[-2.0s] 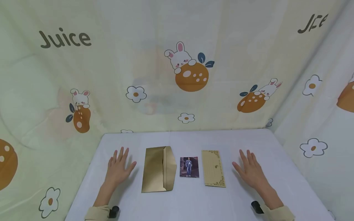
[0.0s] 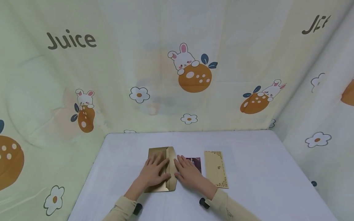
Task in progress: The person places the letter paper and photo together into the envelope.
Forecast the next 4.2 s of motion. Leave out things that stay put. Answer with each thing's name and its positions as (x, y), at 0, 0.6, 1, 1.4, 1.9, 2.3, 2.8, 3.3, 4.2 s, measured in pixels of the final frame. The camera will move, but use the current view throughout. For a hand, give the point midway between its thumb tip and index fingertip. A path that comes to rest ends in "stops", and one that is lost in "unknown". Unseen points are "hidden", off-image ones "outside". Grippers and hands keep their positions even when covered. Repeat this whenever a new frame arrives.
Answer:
left hand: (175, 164) (175, 167) (171, 170) stops
right hand: (180, 164) (179, 168) (179, 168) (179, 168) (185, 166) (196, 160) (204, 158) (202, 159) (200, 154)

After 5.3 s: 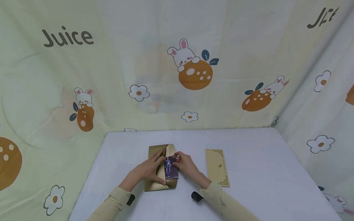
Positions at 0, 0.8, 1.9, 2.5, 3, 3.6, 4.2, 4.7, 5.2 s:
folded beige letter paper: (217, 168) (217, 168) (217, 168) (217, 168) (217, 168) (217, 167) (217, 167) (216, 163) (211, 163)
right hand: (179, 158) (172, 164) (182, 161) (203, 159) (227, 157) (228, 156) (230, 157) (228, 154) (222, 154)

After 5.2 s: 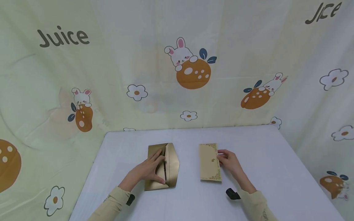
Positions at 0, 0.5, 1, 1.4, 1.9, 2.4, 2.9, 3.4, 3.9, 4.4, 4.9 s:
folded beige letter paper: (210, 162) (199, 162) (190, 163) (184, 163) (175, 164) (173, 164) (171, 164) (170, 165) (169, 165) (168, 166) (167, 168)
right hand: (221, 152) (212, 152) (203, 152) (196, 153) (187, 154) (185, 153) (183, 153) (181, 154) (179, 154) (176, 155) (174, 155)

